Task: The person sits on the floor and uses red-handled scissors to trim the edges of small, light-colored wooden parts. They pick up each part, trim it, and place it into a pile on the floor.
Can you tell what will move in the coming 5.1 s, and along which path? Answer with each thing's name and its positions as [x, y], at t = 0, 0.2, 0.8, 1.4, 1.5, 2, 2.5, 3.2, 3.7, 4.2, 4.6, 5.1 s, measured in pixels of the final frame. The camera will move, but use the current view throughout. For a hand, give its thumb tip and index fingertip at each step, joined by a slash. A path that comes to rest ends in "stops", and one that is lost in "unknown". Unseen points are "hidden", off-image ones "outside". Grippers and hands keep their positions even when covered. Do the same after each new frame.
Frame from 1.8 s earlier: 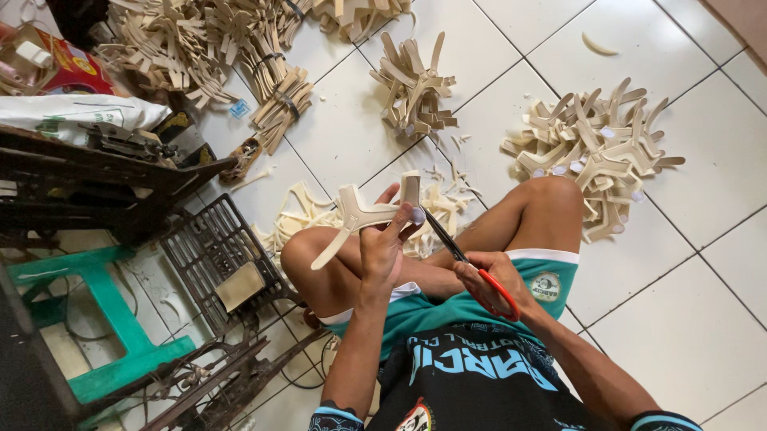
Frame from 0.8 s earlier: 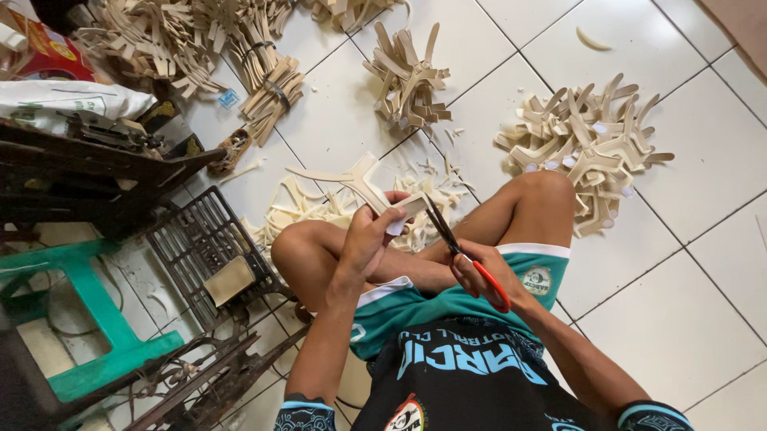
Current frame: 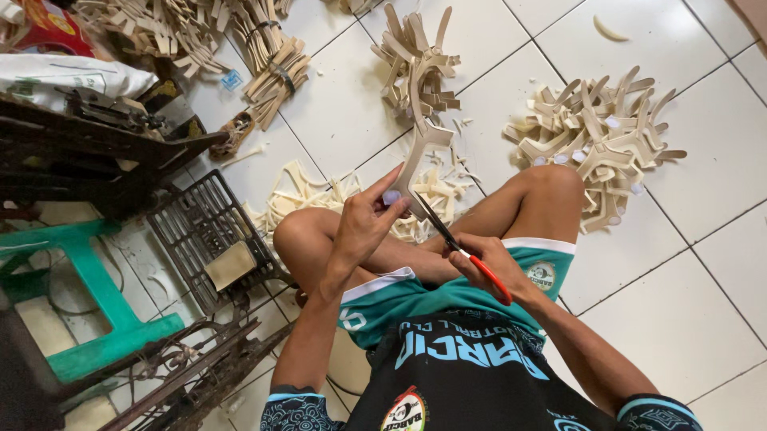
red-handled scissors: [464, 254] [466, 255] [464, 257] [464, 248] [460, 246] [459, 247] [463, 250] [464, 233] [470, 234] [479, 234] [473, 255] [473, 257]
beige Y-shaped part: [416, 153] [417, 155] [409, 158] [417, 172] [417, 171] [415, 182] [418, 192] [448, 207] [401, 212] [392, 195] [402, 202] [405, 200]
left hand: [408, 203]/[403, 164] [409, 206]/[404, 168] [402, 199]/[401, 179] [425, 218]/[415, 191] [429, 217]/[417, 190] [418, 193]/[413, 175] [410, 190]/[405, 162] [432, 202]/[425, 191] [405, 186]/[403, 180] [410, 190]/[405, 185] [415, 213]/[406, 195] [409, 205]/[406, 191]
right hand: [449, 255]/[451, 254] [451, 256]/[464, 264] [450, 261]/[460, 272] [454, 246]/[452, 260] [455, 245]/[453, 263] [453, 246]/[449, 261] [453, 247]/[462, 269] [462, 228]/[453, 246] [464, 236]/[456, 240] [473, 236]/[476, 251] [466, 267]/[466, 267] [465, 265]/[472, 272]

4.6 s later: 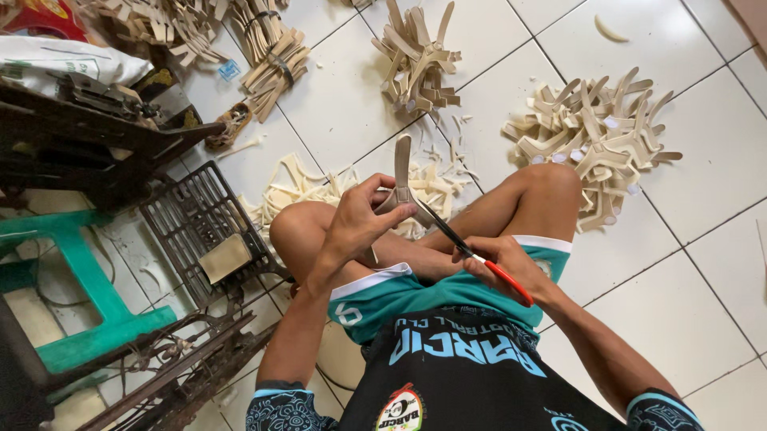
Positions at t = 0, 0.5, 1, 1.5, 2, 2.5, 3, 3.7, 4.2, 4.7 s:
red-handled scissors: [470, 253] [470, 254] [468, 255] [545, 229] [529, 234] [524, 252] [525, 246] [485, 228] [520, 207] [496, 201]
beige Y-shaped part: [400, 198] [404, 196] [415, 210] [422, 108] [415, 77] hidden hidden hidden hidden hidden
beige Y-shaped part: hidden hidden hidden hidden hidden hidden [568, 153] [474, 154] [465, 184] [447, 155]
left hand: [413, 209]/[405, 190] [407, 201]/[405, 187] [415, 208]/[408, 196] [426, 98]/[414, 86] [422, 87]/[404, 65] [515, 142]/[513, 138] [570, 166]/[556, 150] [461, 153]/[452, 156] [451, 177]/[447, 175] [416, 180]/[412, 165]
right hand: [463, 264]/[462, 264] [461, 262]/[469, 269] [458, 255]/[463, 273] [555, 219]/[528, 237] [540, 220]/[512, 240] [545, 249]/[505, 251] [548, 243]/[508, 242] [500, 229]/[464, 237] [495, 209]/[496, 207] [475, 207]/[495, 189]

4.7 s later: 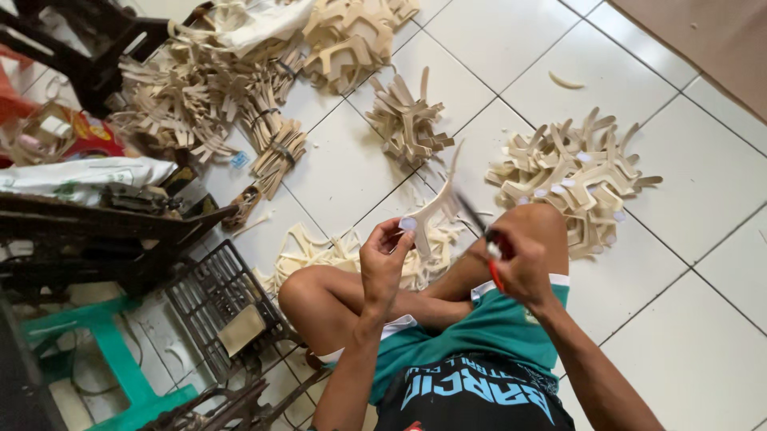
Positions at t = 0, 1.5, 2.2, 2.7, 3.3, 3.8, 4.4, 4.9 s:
red-handled scissors: [489, 242] [457, 263] [460, 294] [470, 287] [465, 254] [481, 238] [481, 283] [462, 255]
beige Y-shaped part: [436, 206] [413, 212] [389, 205] [395, 196] [441, 214] [442, 252] [419, 254] [403, 233]
left hand: [410, 232]/[406, 219] [430, 237]/[431, 235] [397, 228]/[402, 228] [400, 233]/[406, 238] [444, 229]/[432, 216] [424, 234]/[430, 234] [406, 232]/[413, 231] [390, 223]/[395, 220]
right hand: [470, 250]/[487, 231] [442, 259]/[456, 242] [449, 304]/[453, 309] [459, 290]/[464, 303] [445, 248]/[463, 233] [449, 255]/[456, 250] [489, 265]/[470, 297] [438, 275]/[443, 265]

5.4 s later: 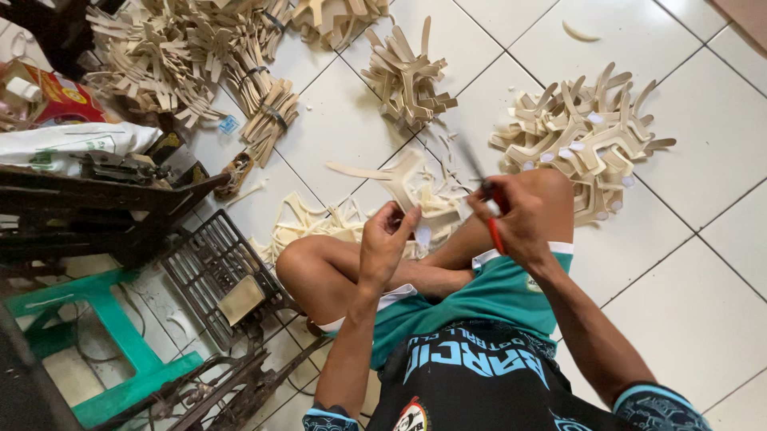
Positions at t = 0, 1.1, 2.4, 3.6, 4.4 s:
red-handled scissors: [487, 198] [502, 227] [456, 245] [462, 256] [459, 254]
beige Y-shaped part: [404, 192] [356, 213] [384, 226] [409, 164] [412, 175]
left hand: [416, 213]/[418, 215] [394, 202]/[380, 196] [421, 216]/[422, 198] [403, 210]/[397, 185] [413, 220]/[407, 196]
right hand: [471, 203]/[480, 187] [483, 229]/[487, 230] [460, 240]/[451, 263] [453, 263]/[457, 264] [449, 258]/[445, 266]

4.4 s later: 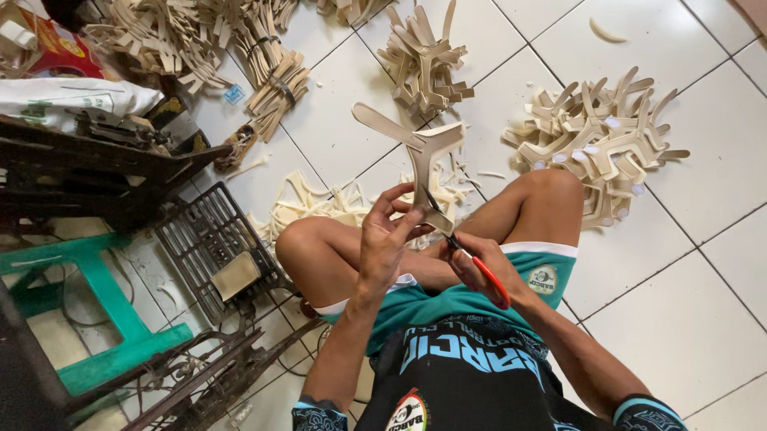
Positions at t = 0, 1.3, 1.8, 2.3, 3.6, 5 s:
red-handled scissors: [461, 249] [461, 252] [465, 251] [461, 230] [472, 250] [513, 234]
beige Y-shaped part: [422, 165] [415, 180] [422, 191] [448, 203] [399, 202] [426, 178]
left hand: [419, 211]/[414, 186] [409, 186]/[414, 172] [405, 182]/[406, 165] [426, 201]/[419, 193] [410, 211]/[402, 204] [429, 170]/[419, 157]
right hand: [452, 252]/[446, 260] [459, 253]/[454, 272] [462, 250]/[462, 274] [459, 230]/[442, 238] [467, 257]/[462, 261] [512, 236]/[503, 252]

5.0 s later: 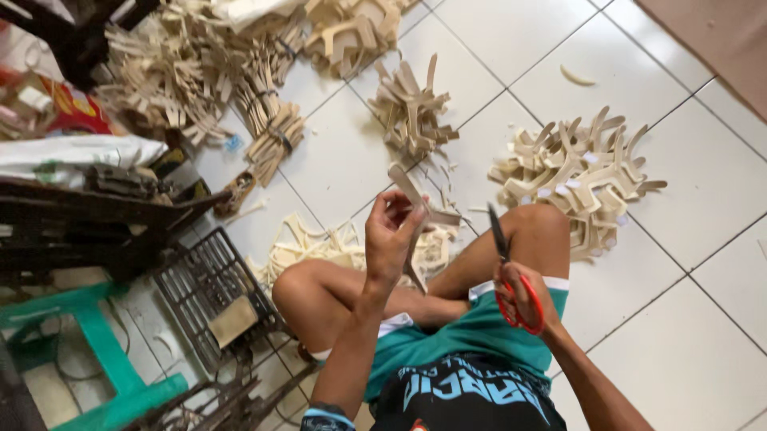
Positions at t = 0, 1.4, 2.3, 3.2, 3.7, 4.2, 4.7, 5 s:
red-handled scissors: [507, 266] [550, 278] [601, 196] [535, 261] [524, 219] [474, 255] [487, 230] [480, 240]
beige Y-shaped part: hidden [594, 180] [499, 246] [475, 230] [453, 206] [434, 205] [431, 192] [431, 217]
left hand: [421, 208]/[410, 196] [588, 199]/[597, 180] [486, 247]/[485, 240] [459, 225]/[456, 221] [419, 229]/[413, 211] [417, 228]/[410, 213] [437, 243]/[432, 234] [440, 234]/[434, 222]
right hand: [506, 268]/[498, 284] [566, 269]/[539, 273] [577, 193]/[598, 193] [519, 264]/[504, 266] [492, 217]/[510, 204] [459, 274]/[477, 250] [458, 248]/[465, 234] [451, 244]/[459, 235]

